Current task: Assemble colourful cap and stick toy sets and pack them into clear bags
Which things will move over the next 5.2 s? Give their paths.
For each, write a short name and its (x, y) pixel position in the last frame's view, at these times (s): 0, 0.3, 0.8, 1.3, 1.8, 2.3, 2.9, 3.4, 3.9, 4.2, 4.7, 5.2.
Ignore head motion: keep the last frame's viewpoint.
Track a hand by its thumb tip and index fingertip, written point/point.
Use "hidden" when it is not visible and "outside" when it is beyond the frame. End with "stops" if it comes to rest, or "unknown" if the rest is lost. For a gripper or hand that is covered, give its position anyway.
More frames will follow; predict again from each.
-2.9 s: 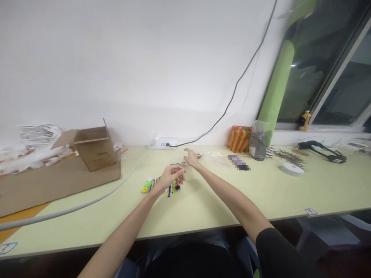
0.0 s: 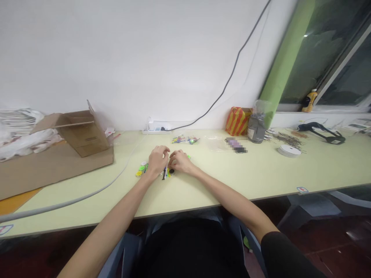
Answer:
green stick: (169, 168) (169, 169) (180, 157) (188, 154) (185, 156) (186, 156) (186, 157) (186, 157) (186, 157) (185, 156) (184, 158) hidden
left hand: (166, 152)/(170, 153) (166, 153)/(171, 153) (169, 154)/(174, 154) (173, 158)/(178, 157) (176, 158)/(180, 158) (179, 159)/(184, 158) (180, 160)/(183, 160) (180, 162)/(183, 161) (181, 162)/(184, 162) (178, 160)/(182, 156) (173, 159)/(177, 159) (177, 164)/(176, 165)
right hand: (169, 167)/(168, 166) (169, 166)/(168, 166) (184, 152)/(182, 154) (189, 149)/(190, 151) (189, 153)/(190, 153) (187, 156)/(190, 156) (187, 157)/(192, 158) (190, 158)/(192, 159) (190, 159)/(191, 158) (187, 154)/(187, 155) (185, 157)/(186, 158) (188, 151)/(188, 153)

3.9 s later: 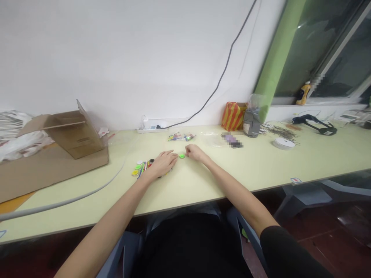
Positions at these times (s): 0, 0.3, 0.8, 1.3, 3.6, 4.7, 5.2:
green cap: (182, 156) (182, 155) (181, 157) hidden hidden (190, 151) (190, 151)
green stick: (182, 154) (181, 154) (180, 155) hidden hidden (190, 150) (190, 150)
left hand: (177, 160)/(180, 159) (174, 158)/(178, 153) (169, 157)/(173, 157) (173, 162)/(172, 163) (159, 156)/(165, 155) (157, 156)/(162, 159) (154, 152)/(158, 156)
right hand: (186, 156)/(188, 156) (183, 152)/(184, 152) (181, 154)/(182, 155) (184, 149)/(184, 150) (176, 172)/(167, 183) (168, 160)/(166, 161) (162, 165)/(163, 164)

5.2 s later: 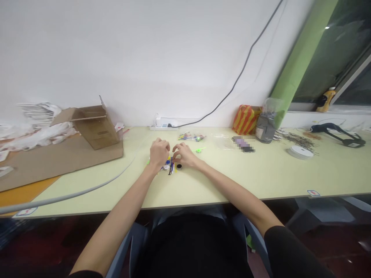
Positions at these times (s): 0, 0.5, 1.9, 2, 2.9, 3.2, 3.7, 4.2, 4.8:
red stick: (173, 164) (173, 164) (186, 154) (188, 153) (189, 155) stops
left hand: (165, 149)/(169, 153) (165, 149)/(169, 153) (185, 154)/(183, 157) (183, 153)/(182, 156) (183, 157)/(181, 158) (182, 158)/(181, 160) (181, 158)/(181, 159) (182, 155)/(180, 159) (183, 155)/(180, 158)
right hand: (172, 162)/(173, 161) (173, 164)/(172, 162) (189, 151)/(190, 153) (191, 149)/(193, 151) (193, 154)/(195, 154) (194, 155)/(195, 154) (193, 155)/(195, 158) (194, 155)/(197, 160) (195, 156)/(199, 160)

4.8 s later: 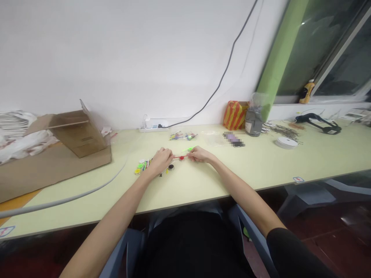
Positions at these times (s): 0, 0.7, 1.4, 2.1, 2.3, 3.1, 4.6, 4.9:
red cap: (181, 158) (181, 159) (182, 159) (182, 159) (182, 159) (194, 152) stops
red stick: (181, 157) (181, 158) (181, 159) (180, 158) (180, 157) (193, 152) stops
left hand: (174, 156)/(172, 159) (175, 157)/(172, 161) (176, 158)/(174, 162) (175, 157)/(173, 160) (175, 155)/(174, 159) (171, 153)/(171, 155) (157, 155)/(163, 152) (155, 154)/(163, 151)
right hand: (187, 156)/(191, 160) (186, 157)/(191, 161) (189, 159)/(192, 162) (186, 155)/(191, 159) (185, 154)/(189, 157) (199, 144)/(200, 151) (164, 167)/(163, 168) (165, 167)/(163, 167)

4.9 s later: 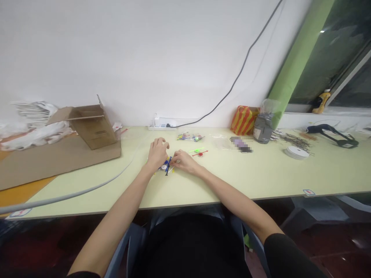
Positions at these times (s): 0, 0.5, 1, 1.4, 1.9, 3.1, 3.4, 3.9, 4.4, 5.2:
black cap: (177, 166) (177, 166) (177, 166) (177, 166) (177, 166) (177, 166) (177, 166) (190, 161) (191, 161) (192, 153)
black stick: (168, 169) (172, 170) (170, 162) (181, 148) (189, 155) (189, 159) (189, 160) (189, 160) (189, 159) (190, 152)
left hand: (163, 152)/(170, 150) (164, 152)/(171, 151) (168, 150)/(176, 147) (180, 151)/(181, 150) (184, 154)/(181, 159) (182, 158)/(181, 162) (183, 158)/(181, 162) (183, 158)/(181, 163) (183, 156)/(182, 161) (182, 152)/(182, 156)
right hand: (171, 165)/(169, 166) (171, 166)/(172, 166) (173, 156)/(172, 158) (183, 147)/(182, 149) (194, 154)/(195, 158) (195, 159)/(202, 163) (196, 161)/(200, 163) (195, 160)/(201, 162) (193, 157)/(198, 160) (197, 149)/(202, 155)

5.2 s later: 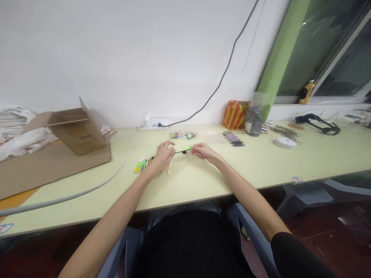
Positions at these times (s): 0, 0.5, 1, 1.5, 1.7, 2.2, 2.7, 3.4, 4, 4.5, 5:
black cap: (184, 152) (196, 156) stops
black stick: (183, 151) (194, 155) stops
left hand: (174, 151)/(175, 156) (167, 150)/(172, 151) (165, 150)/(170, 151) (166, 150)/(170, 152) (166, 151)/(170, 152) (166, 151)/(170, 152) (166, 152)/(171, 153) (163, 154)/(171, 153) (159, 151)/(162, 153) (160, 158)/(158, 158) (160, 157)/(159, 159)
right hand: (189, 147)/(195, 153) (199, 151)/(205, 155) (200, 149)/(204, 153) (195, 152)/(197, 153) (194, 153)/(198, 154) (196, 153)/(199, 155) (195, 153)/(198, 154) (195, 149)/(196, 152) stops

